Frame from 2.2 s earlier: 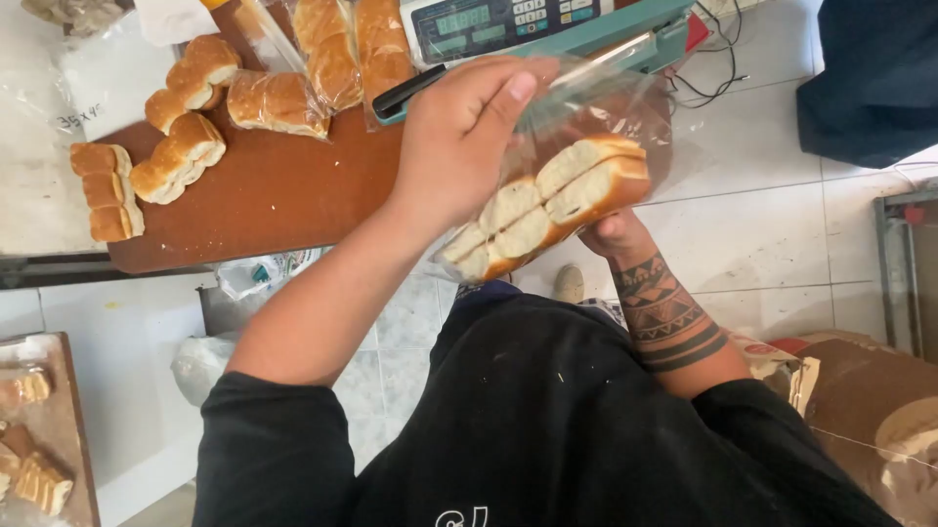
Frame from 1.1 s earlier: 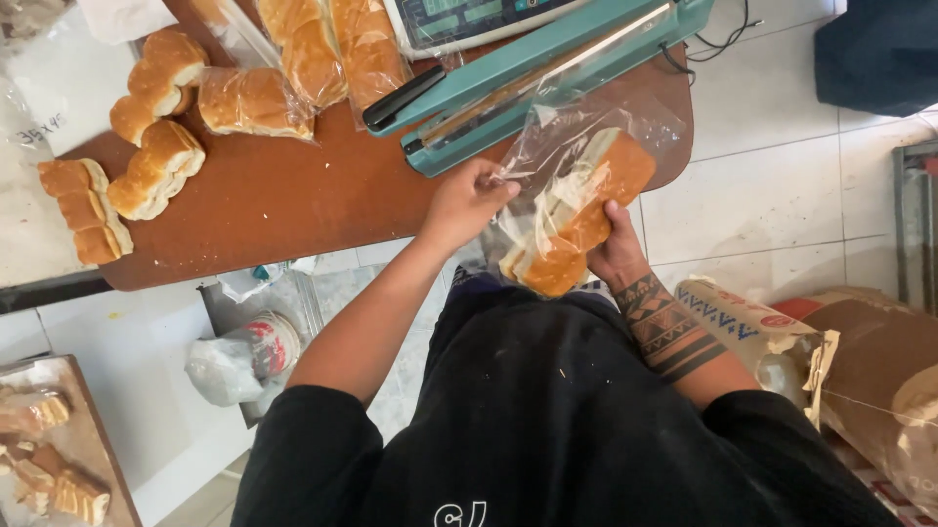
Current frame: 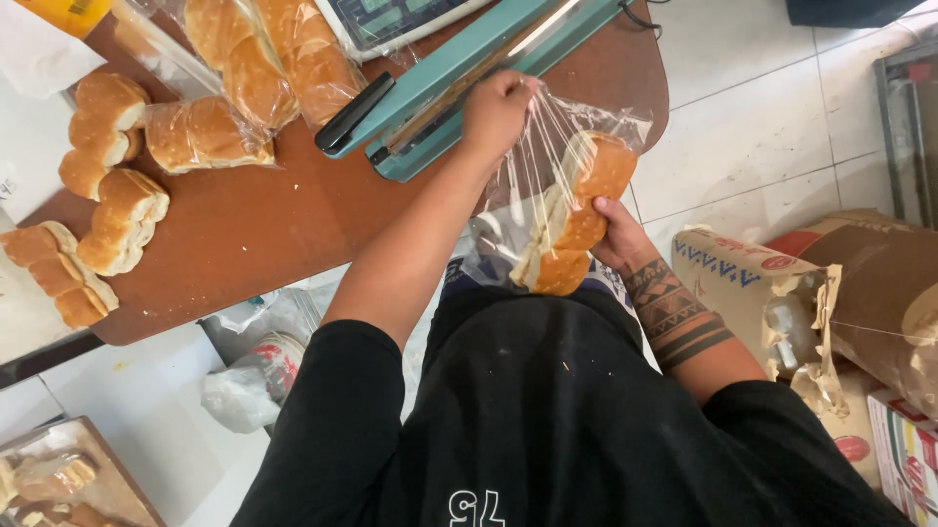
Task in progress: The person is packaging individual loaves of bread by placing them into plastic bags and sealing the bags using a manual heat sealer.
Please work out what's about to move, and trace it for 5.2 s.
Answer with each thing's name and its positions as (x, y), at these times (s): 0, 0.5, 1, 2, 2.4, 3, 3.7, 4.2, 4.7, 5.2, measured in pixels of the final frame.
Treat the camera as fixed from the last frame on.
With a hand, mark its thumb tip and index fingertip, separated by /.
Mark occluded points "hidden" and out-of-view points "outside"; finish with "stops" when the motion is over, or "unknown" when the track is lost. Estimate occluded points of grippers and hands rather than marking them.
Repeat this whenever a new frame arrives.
bread loaf in clear plastic bag: (577, 208) (572, 173) (514, 127) (502, 99) (508, 97) (514, 83) (521, 82) (521, 86) (521, 88) (529, 94)
teal heat sealer with lever: (476, 76) (476, 76) (476, 76) (476, 76) (476, 76) outside (397, 3) (430, 21) (449, 23) (460, 25)
left hand: (529, 80)/(540, 87) (476, 178)/(470, 178) (390, 124)/(394, 121) outside/(447, 16) outside/(449, 13) outside/(440, 12) outside/(446, 17) (462, 1)/(451, 23) outside outside
right hand: (594, 202)/(575, 186) (601, 155)/(580, 147) (552, 107)/(532, 101) (517, 69)/(509, 68) (522, 68)/(518, 66) (317, 94)/(339, 61) (345, 92)/(366, 99) (363, 99)/(384, 111) stops

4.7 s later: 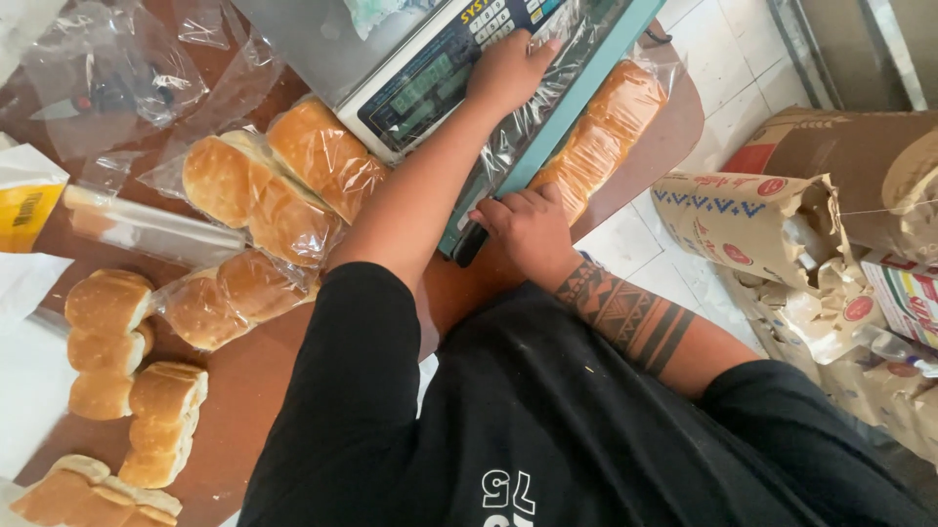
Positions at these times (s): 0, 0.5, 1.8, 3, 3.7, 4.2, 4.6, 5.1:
bread loaf in clear plastic bag: (598, 141) (599, 141) (610, 147) (609, 179) (642, 167) (732, 187) (814, 205) (830, 231)
long clear plastic strip: hidden hidden (399, 176) (317, 336) stops
left hand: (556, 41)/(530, 64) (577, 12)/(552, 37) (333, 185)/(348, 195) (557, 253)/(509, 229) (618, 240)/(555, 225) (702, 237)/(639, 183) (746, 206)/(738, 204) (740, 236)/(742, 237)
right hand: (471, 210)/(493, 216) (473, 209)/(493, 215) (482, 209)/(494, 212) (658, 146)/(681, 126) (642, 150)/(627, 140) (698, 211)/(698, 129) (722, 240)/(719, 134) (758, 206)/(758, 195)

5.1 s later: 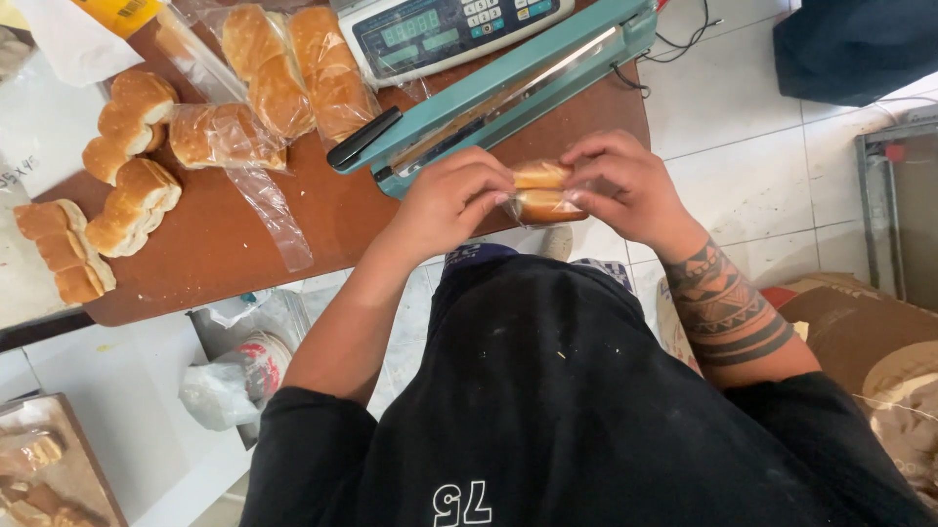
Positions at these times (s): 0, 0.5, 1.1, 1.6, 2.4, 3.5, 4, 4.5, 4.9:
bread loaf in clear plastic bag: (545, 192) (539, 189) (522, 220) (438, 206) (414, 191) (393, 161) (382, 152) (385, 142) (378, 153)
teal heat sealer with lever: (501, 91) (501, 91) (501, 91) (501, 91) (501, 91) (501, 91) (501, 91) (449, 72) (448, 75)
left hand: (511, 193)/(512, 194) (538, 183)/(532, 182) (461, 183)/(461, 186) (405, 146)/(408, 148) (435, 124)/(437, 131) (432, 118)/(433, 128) (424, 125)/(423, 135) stops
right hand: (561, 194)/(563, 184) (546, 201)/(554, 173) (503, 209)/(489, 188) (443, 183)/(443, 183) (444, 204)/(453, 207) (461, 135)/(470, 134) (450, 147)/(459, 137) (360, 177)/(372, 140) (350, 154)/(367, 137)

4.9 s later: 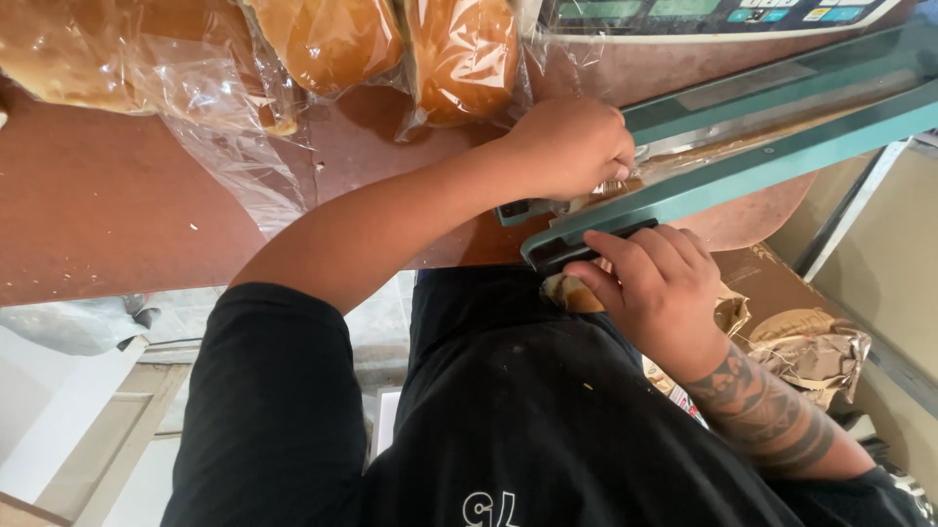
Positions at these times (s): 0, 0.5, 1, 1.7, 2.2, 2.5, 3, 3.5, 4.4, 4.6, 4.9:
bread loaf in clear plastic bag: (589, 249) (581, 269) (573, 271) (567, 268) (618, 231) (651, 208) (656, 209) stops
teal heat sealer with lever: (725, 146) (728, 139) (729, 134) (727, 131) (728, 129) (729, 131) (735, 132) (732, 133) (737, 132) (738, 138) (727, 137)
small clear plastic scrap: hidden hidden hidden hidden hidden hidden hidden hidden (686, 103) (780, 53) hidden
left hand: (624, 169)/(608, 182) (620, 168)/(588, 182) (617, 164)/(586, 183) (610, 157)/(595, 176) (577, 151)/(581, 168) (600, 145)/(591, 165) (556, 175)/(571, 169) (568, 158)/(567, 167) (690, 73)/(677, 106) (730, 31)/(692, 75) (461, 120)/(415, 111)
right hand: (568, 265)/(596, 239) (554, 247)/(583, 222) (559, 244)/(576, 218) (548, 226)/(567, 203) (549, 223)/(563, 196) (546, 223)/(564, 196) stops

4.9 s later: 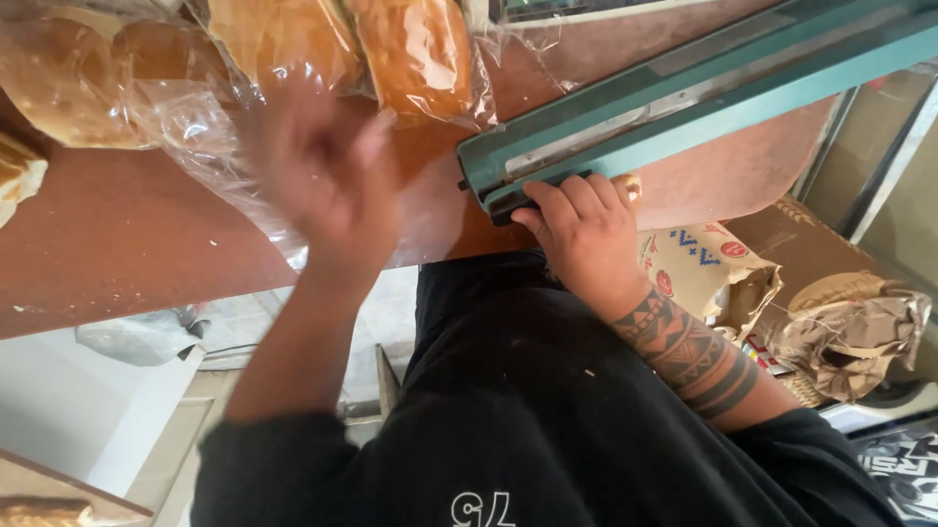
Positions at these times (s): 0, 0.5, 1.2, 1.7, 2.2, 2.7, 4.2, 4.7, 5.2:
bread loaf in clear plastic bag: (627, 189) (642, 207) (641, 234) (629, 270) (641, 285) (679, 379) (100, 231) (82, 240) (82, 240)
teal heat sealer with lever: (689, 102) (697, 112) (635, 130) (655, 117) stops
long clear plastic strip: (220, 164) (220, 164) (220, 164) (220, 164) (220, 164) (220, 164) (220, 164) (343, 204) outside
left hand: (390, 122)/(353, 119) (602, 283)/(559, 206) (615, 263)/(586, 211) (627, 273)/(589, 232) (650, 296)/(594, 247) (635, 366)/(604, 317) (85, 229)/(59, 196) (357, 290)/(355, 264) (254, 304)/(257, 283)
right hand: (512, 210)/(531, 187) (527, 220)/(541, 198) (566, 257)/(587, 236) (835, 243)/(813, 238) (715, 297)/(691, 258) (742, 386)/(727, 344) (447, 319)/(462, 288) (382, 302)/(406, 244) outside

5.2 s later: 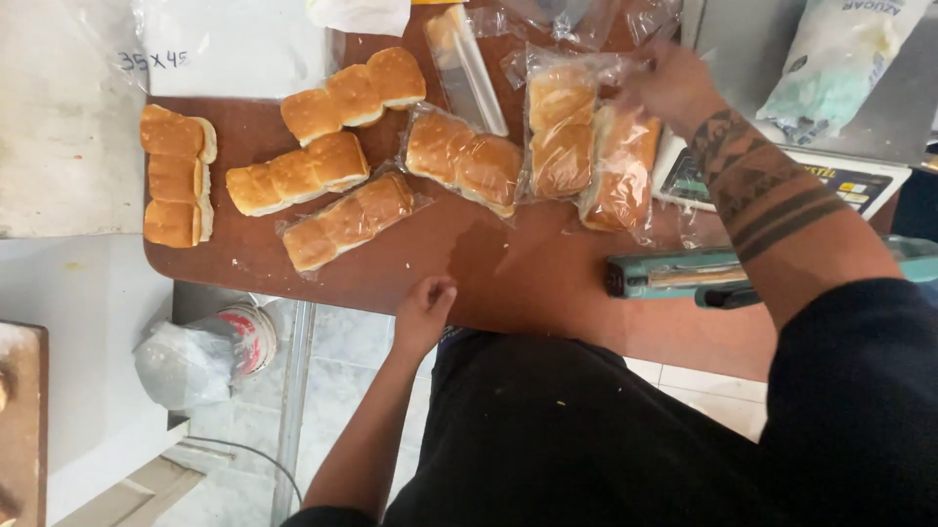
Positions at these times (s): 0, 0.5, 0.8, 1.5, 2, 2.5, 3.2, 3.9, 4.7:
empty clear plastic bag: hidden hidden hidden (474, 67) outside (352, 282) (348, 296) (348, 261) (357, 287)
left hand: (449, 290)/(449, 283) (469, 222)/(462, 220) (463, 133)/(446, 79) (461, 21)/(452, 26) outside/(331, 4) (148, 260)/(239, 293) (239, 298)/(239, 305) (277, 275)/(282, 281) (377, 299)/(368, 291)
right hand: (628, 89)/(630, 64) (663, 83)/(656, 66) (790, 205)/(776, 172) (826, 256)/(812, 227) (702, 293)/(707, 229) (394, 260)/(386, 221) (431, 241)/(432, 236) (440, 266)/(445, 269) (352, 344)/(342, 340)

